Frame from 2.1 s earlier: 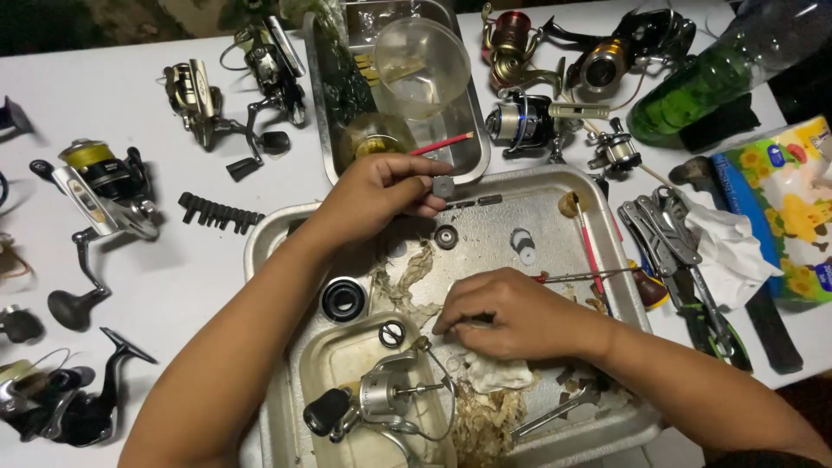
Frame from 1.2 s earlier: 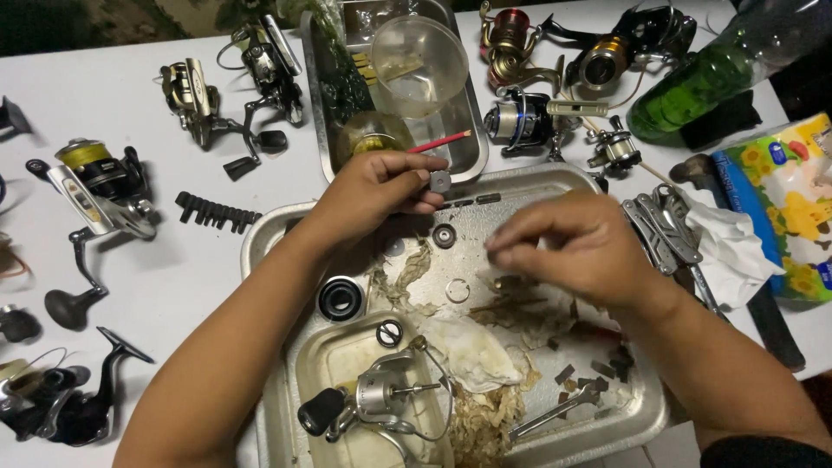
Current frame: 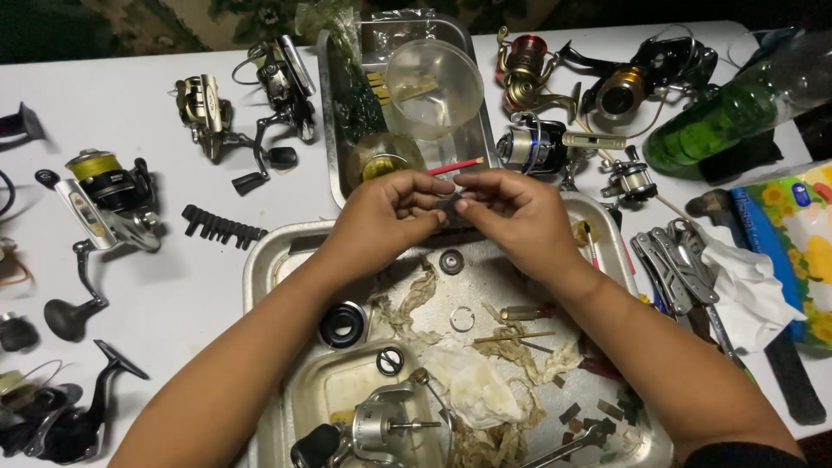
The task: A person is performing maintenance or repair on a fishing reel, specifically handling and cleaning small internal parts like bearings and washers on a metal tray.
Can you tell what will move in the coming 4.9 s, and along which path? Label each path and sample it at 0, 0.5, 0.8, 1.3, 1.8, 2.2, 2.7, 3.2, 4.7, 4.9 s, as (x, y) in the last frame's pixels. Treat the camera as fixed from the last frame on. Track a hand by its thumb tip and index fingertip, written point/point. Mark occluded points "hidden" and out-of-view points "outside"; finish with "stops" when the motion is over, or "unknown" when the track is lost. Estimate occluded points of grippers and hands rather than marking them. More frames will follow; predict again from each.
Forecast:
left hand: (445, 219)/(449, 186) (444, 211)/(449, 195) (437, 202)/(448, 192) (435, 193)/(450, 177) (438, 198)/(440, 179) (443, 204)/(448, 189) (444, 208)/(451, 199) (444, 206)/(447, 213) (442, 205)/(447, 209) (446, 207)/(452, 200)
right hand: (457, 204)/(456, 175) (464, 202)/(465, 169) (458, 205)/(459, 193) (468, 199)/(468, 186) (466, 201)/(468, 190) (455, 207)/(453, 195) (451, 219)/(451, 213) (463, 211)/(455, 219) stops

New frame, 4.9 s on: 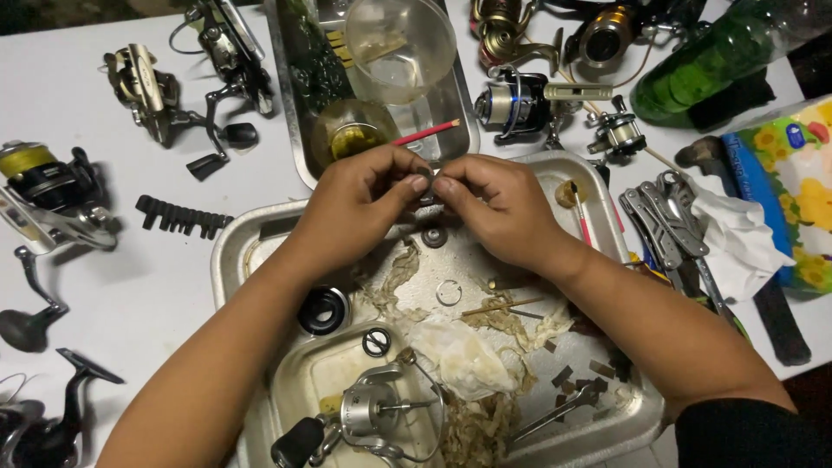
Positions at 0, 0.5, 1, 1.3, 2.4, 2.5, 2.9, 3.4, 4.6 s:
left hand: (423, 179)/(429, 171) (410, 167)/(416, 150) (418, 177)/(425, 168) (420, 184)/(426, 177) (427, 188)/(431, 175) (422, 189)/(432, 181) (427, 188)/(434, 153) (421, 181)/(430, 173) (418, 183)/(422, 173)
right hand: (440, 175)/(435, 188) (486, 136)/(469, 141) (437, 189)/(435, 174) (434, 192)/(434, 182) (445, 188)/(437, 174) (448, 189)/(439, 171) (443, 200)/(444, 150) (444, 189)/(432, 182) (435, 190)/(431, 200)

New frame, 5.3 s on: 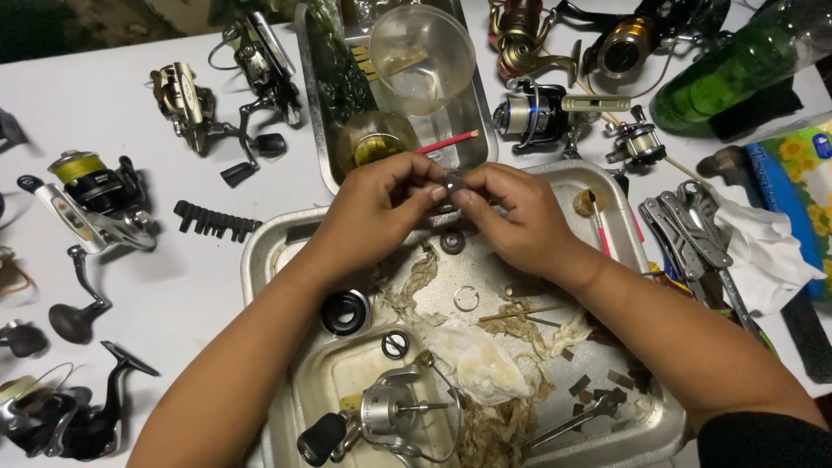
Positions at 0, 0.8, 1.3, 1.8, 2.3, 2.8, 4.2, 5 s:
left hand: (439, 192)/(445, 180) (445, 196)/(446, 195) (448, 204)/(444, 207) (441, 185)/(442, 193) (445, 196)/(445, 196) (442, 196)/(441, 204) (447, 197)/(443, 201) (446, 197)/(447, 187)
right hand: (460, 188)/(457, 198) (459, 191)/(459, 206) (463, 193)/(462, 214) (460, 198)/(456, 209) (462, 192)/(457, 208) (462, 201)/(459, 216) (470, 187)/(461, 205) (457, 195)/(458, 202)

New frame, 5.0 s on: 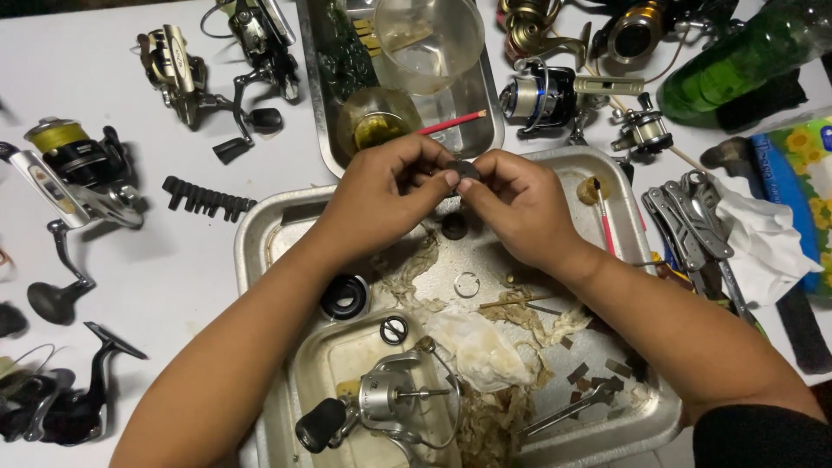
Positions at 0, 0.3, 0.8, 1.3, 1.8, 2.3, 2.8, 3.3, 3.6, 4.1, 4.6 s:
small dark gray drag washer: (464, 172) (459, 165) (458, 177) (456, 180) (457, 187) (462, 192) (457, 176) (456, 179) (457, 178) stops
left hand: (452, 179)/(454, 169) (445, 171)/(448, 165) (448, 185)/(453, 174) (451, 192)/(455, 179) (452, 199)/(450, 191) (454, 210)/(454, 198) (450, 185)/(446, 179) (446, 177)/(445, 184) (449, 181)/(449, 177) (449, 174)/(448, 169) (444, 169)/(442, 165)
right hand: (463, 179)/(463, 186) (470, 170)/(460, 188) (468, 174)/(463, 196) (471, 176)/(468, 195) (463, 185)/(464, 206) (467, 185)/(470, 210) (463, 181)/(458, 189) (466, 177)/(458, 189) (468, 175)/(458, 189) (471, 172)/(458, 183) (461, 176)/(456, 173)

